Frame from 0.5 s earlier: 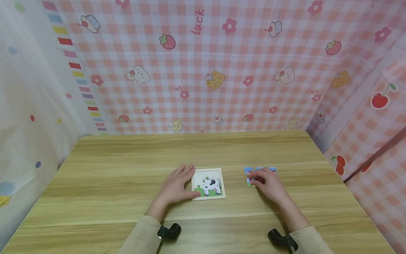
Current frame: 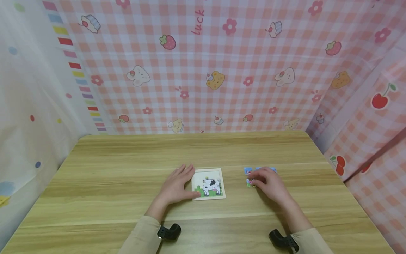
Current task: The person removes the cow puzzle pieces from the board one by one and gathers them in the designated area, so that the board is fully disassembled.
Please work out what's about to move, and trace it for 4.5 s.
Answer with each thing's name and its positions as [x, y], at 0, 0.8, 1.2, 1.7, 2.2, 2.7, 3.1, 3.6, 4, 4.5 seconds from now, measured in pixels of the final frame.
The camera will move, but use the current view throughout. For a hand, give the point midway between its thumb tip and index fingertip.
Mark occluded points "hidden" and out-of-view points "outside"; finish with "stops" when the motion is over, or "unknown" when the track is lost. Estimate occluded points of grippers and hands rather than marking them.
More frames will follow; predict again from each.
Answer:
right hand: [246, 176] [219, 178] [210, 178] [207, 179] [205, 181] [204, 181] [205, 182] [204, 182] [204, 182] [204, 179]

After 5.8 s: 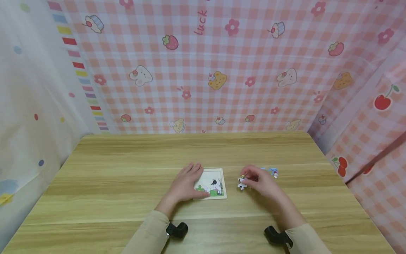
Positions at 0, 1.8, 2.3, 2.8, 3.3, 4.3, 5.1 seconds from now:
white cow-body puzzle piece: [242, 183] [266, 184] stops
right hand: [238, 176] [261, 176] [255, 173] [232, 176] [217, 178] stops

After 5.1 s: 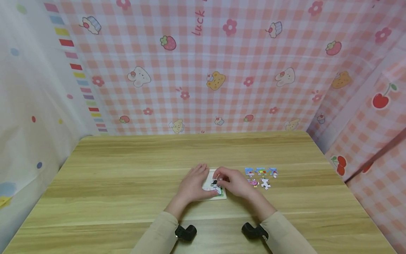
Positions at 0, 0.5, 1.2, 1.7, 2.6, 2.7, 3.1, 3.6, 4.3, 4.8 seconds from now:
black-spotted cow-back puzzle piece: [216, 182] [228, 182] [262, 180] [275, 181] stops
right hand: [214, 178] [224, 177] [257, 175] [270, 175] [271, 177] [271, 177] [271, 176] [266, 173] [238, 175] [213, 183]

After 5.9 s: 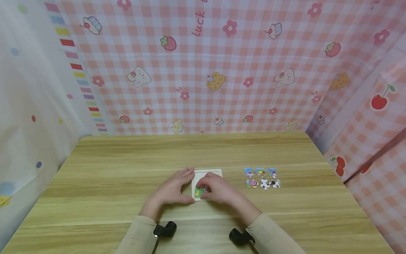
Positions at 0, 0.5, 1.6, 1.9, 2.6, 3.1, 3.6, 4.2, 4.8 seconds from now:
green and yellow corner puzzle piece: [199, 193] [199, 192] [199, 192] [199, 192] [200, 191] [216, 193] [244, 194] [255, 195] [255, 195]
right hand: [198, 189] [197, 189] [198, 186] [198, 186] [199, 185] [214, 186] [241, 189] [250, 188] [249, 187]

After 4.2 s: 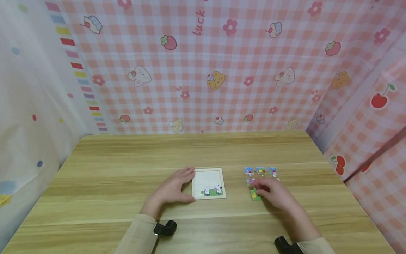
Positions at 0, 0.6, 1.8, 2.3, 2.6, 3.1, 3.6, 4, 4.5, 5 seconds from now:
right hand: [250, 187] [249, 186] [215, 186] [207, 187] [205, 189] [205, 189] [205, 189] stops

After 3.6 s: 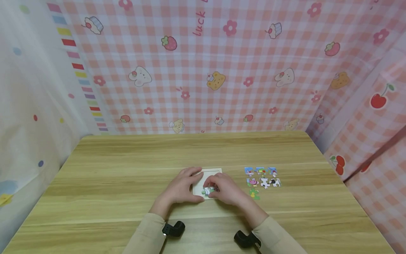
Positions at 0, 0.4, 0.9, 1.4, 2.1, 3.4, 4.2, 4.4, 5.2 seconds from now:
cow front-legs puzzle piece: [208, 191] [208, 191] [208, 191] [209, 190] [229, 190] [267, 194] stops
right hand: [206, 189] [205, 189] [206, 187] [206, 186] [226, 185] [262, 189] [261, 189] [262, 188] [225, 184]

